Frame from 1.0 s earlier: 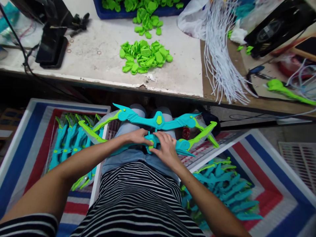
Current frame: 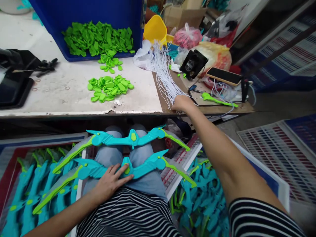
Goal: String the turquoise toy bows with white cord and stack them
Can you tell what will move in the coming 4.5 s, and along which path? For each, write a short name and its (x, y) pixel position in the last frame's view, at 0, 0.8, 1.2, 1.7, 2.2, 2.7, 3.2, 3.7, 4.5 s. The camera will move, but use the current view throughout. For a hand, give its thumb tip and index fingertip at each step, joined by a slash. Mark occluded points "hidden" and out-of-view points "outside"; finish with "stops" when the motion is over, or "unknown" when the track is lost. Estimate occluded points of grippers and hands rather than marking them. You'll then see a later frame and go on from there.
white cord: hidden hidden hidden hidden hidden (188, 130) (183, 137) (180, 136) (176, 140)
white cord: hidden hidden hidden hidden hidden (193, 131) (190, 139) (186, 139) (184, 142)
left hand: (118, 179)/(133, 176) (134, 179)/(140, 173) (145, 179)/(149, 175) (146, 177)/(150, 174) (147, 176)/(150, 174) (169, 191)/(172, 192) (197, 187)/(191, 194) (187, 194)/(188, 199) (183, 191)/(189, 192)
right hand: (174, 110)/(175, 105) (169, 110)/(170, 110) (171, 110)/(173, 110) (161, 106)/(167, 105) (166, 107)/(171, 105) (198, 156)/(200, 159) (198, 176)/(196, 179) (197, 189)/(195, 193) (193, 191)/(189, 191)

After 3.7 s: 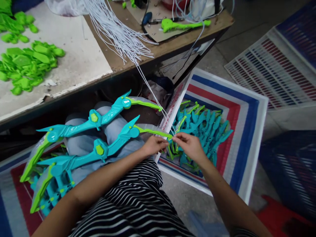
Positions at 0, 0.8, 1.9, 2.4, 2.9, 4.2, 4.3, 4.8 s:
white cord: (152, 94) (153, 99) hidden (131, 152) stops
white cord: (153, 93) (155, 98) (144, 95) (137, 92) (134, 90) (140, 88) (145, 85) (142, 112)
right hand: (171, 137)/(173, 140) (171, 139)/(170, 141) (175, 127)/(174, 128) (165, 105)/(164, 108) (164, 106)/(162, 108) (160, 110)/(160, 112) (160, 109)/(161, 111) (160, 110)/(166, 98)

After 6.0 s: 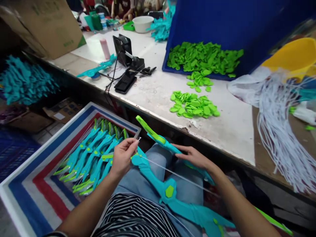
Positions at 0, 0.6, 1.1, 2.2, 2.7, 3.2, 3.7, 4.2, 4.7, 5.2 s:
turquoise and green toy bow: (184, 157) (179, 155) (179, 155) (167, 156) (177, 162) (183, 168) (187, 171) (189, 171) (190, 171) (188, 172)
white cord: (180, 176) (168, 160) (168, 159) (163, 170) (162, 160) (183, 185) (187, 191) (190, 189) (189, 199) (183, 202)
left hand: (139, 140)/(138, 142) (135, 124)/(137, 127) (135, 124)/(137, 125) (135, 132)/(132, 129) (137, 130)/(139, 131) (130, 123)/(130, 124) (135, 124)/(132, 127) (137, 128)/(138, 128) (137, 133)/(139, 133) (130, 143)/(133, 139)
right hand: (175, 154)/(169, 144) (172, 154)/(167, 145) (172, 154)/(167, 147) (133, 129)/(135, 132) unknown

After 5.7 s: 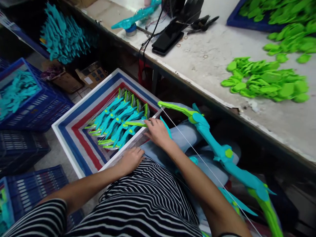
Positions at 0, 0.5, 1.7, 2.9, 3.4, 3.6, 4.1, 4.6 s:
turquoise and green toy bow: (192, 163) (180, 169) (181, 176) (172, 169) (169, 168) (171, 170) (167, 167) (179, 170)
white cord: hidden (170, 197) (172, 172) (170, 170) (168, 171) (176, 163) (174, 172) (184, 178)
left hand: (143, 156)/(143, 156) (153, 152)/(146, 162) (154, 110)/(153, 114) (155, 108)/(152, 109) (156, 114)/(154, 112) (154, 116)/(160, 116) (152, 105)/(154, 108) (163, 106)/(161, 109)
right hand: (147, 129)/(144, 122) (148, 134)/(145, 124) (158, 137)/(157, 126) (157, 111)/(156, 112) (165, 106)/(165, 109) (205, 82)/(206, 90) (155, 114)/(154, 116) (162, 107)/(160, 109)

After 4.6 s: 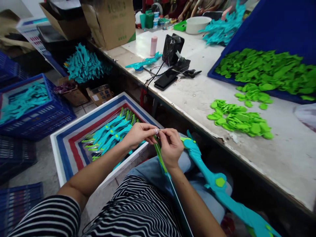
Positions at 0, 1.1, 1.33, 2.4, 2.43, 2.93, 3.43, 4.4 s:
turquoise and green toy bow: (173, 187) (175, 190) (176, 191) (177, 205) (177, 206) (204, 236) (193, 223) (166, 224)
turquoise and green toy bow: (219, 182) (219, 182) (219, 182) (219, 182) (219, 182) (218, 185) (210, 182) (222, 192)
white cord: (178, 197) (181, 202) (181, 201) (163, 199) (163, 200) (167, 225) (197, 203) (195, 207)
white cord: (175, 170) (175, 170) (175, 170) (175, 170) (175, 170) (200, 201) (207, 196) (219, 226)
left hand: (162, 131)/(159, 132) (162, 134)/(164, 133) (160, 133)/(163, 135) (156, 145)/(156, 149) (156, 145)/(155, 149) (144, 151)/(144, 151) (161, 133)/(155, 134) (164, 202)/(171, 205)
right hand: (160, 131)/(159, 133) (166, 130)/(163, 133) (166, 132)/(163, 134) (160, 145)/(156, 145) (159, 145)/(156, 145) (199, 172)/(207, 163) (208, 174)/(206, 168) unknown

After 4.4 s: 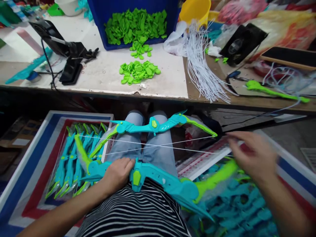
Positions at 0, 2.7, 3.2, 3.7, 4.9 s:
turquoise and green toy bow: (137, 176) (129, 142) (15, 123) (124, 135) (131, 136)
turquoise and green toy bow: (154, 124) (131, 141) (2, 142) (124, 143) (129, 143)
white cord: (148, 147) (154, 120) outside (134, 118) (140, 116)
white cord: (163, 144) (148, 117) outside (132, 123) (138, 121)
left hand: (128, 165)/(135, 162) (123, 135)/(127, 130) (37, 124)/(56, 115) unknown

